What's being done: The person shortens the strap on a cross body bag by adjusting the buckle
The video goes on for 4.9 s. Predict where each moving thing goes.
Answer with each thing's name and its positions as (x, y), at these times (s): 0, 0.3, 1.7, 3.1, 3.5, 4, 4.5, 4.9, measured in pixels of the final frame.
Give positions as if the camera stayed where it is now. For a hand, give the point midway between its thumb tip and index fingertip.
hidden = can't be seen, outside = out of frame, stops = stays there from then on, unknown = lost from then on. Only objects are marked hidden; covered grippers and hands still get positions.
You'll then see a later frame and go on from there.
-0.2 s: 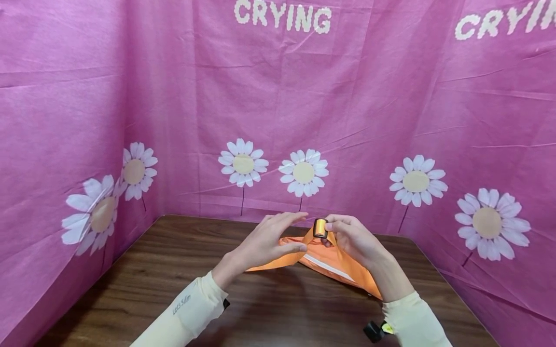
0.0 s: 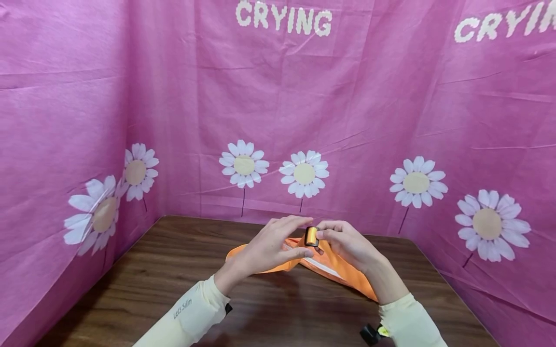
left hand: (319, 239) (318, 244) (312, 239) (310, 241) (311, 242) (300, 230) (307, 236) (311, 241)

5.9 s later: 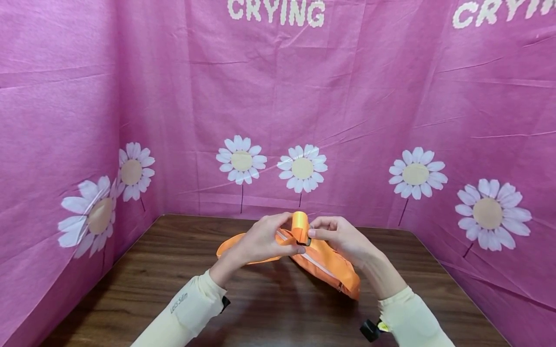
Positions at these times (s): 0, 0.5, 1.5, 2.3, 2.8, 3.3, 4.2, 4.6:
orange cross body bag: (320, 261) (321, 260) (318, 263) (313, 263) (308, 254) (317, 260) (320, 267) (319, 268)
left hand: (310, 241) (307, 245) (294, 245) (273, 246) (252, 240) (291, 239) (335, 229) (331, 230)
right hand: (313, 237) (317, 237) (330, 226) (389, 197) (425, 190) (375, 200) (337, 223) (342, 227)

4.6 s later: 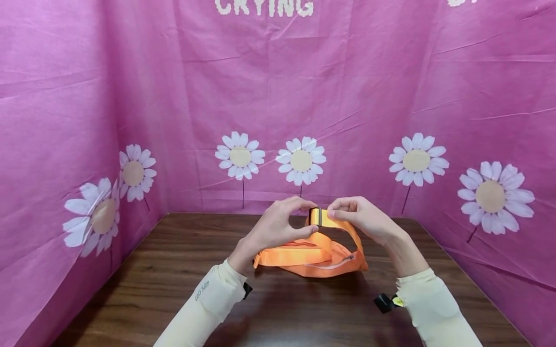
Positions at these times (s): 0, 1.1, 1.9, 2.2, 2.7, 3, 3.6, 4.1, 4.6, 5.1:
orange cross body bag: (313, 259) (309, 260) (308, 260) (307, 259) (308, 260) (307, 260) (303, 258) (302, 260) stops
left hand: (323, 222) (323, 219) (324, 227) (322, 222) (323, 230) (322, 231) (312, 220) (312, 230) (312, 233) (306, 229)
right hand: (335, 218) (340, 219) (329, 219) (336, 219) (327, 223) (326, 223) (329, 222) (320, 226) (321, 225) (324, 230)

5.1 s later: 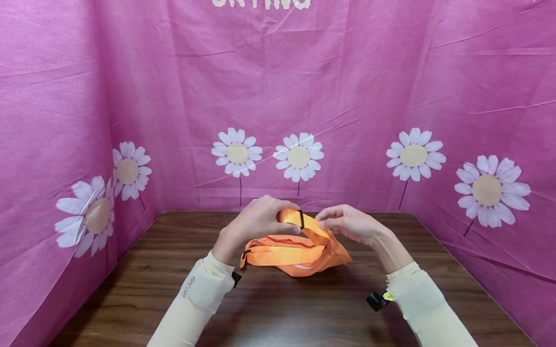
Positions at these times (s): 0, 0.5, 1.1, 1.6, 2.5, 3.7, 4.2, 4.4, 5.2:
orange cross body bag: (299, 255) (299, 256) (298, 258) (297, 256) (297, 254) (294, 249) (296, 249) (299, 243) (301, 241)
left hand: (306, 226) (313, 235) (311, 236) (311, 230) (314, 221) (308, 224) (309, 214) (308, 205) (309, 222)
right hand: (323, 226) (317, 227) (320, 231) (320, 228) (319, 220) (312, 223) (316, 218) (321, 212) (328, 207)

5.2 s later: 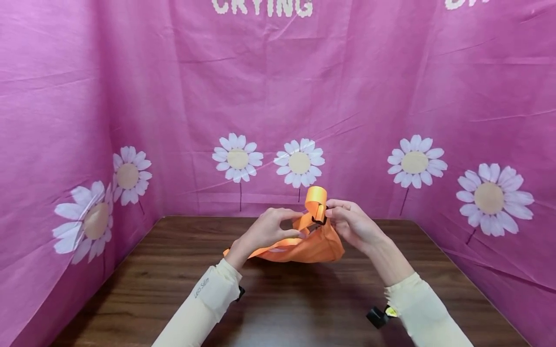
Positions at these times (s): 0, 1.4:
orange cross body bag: (302, 248) (320, 256)
left hand: (310, 229) (323, 219)

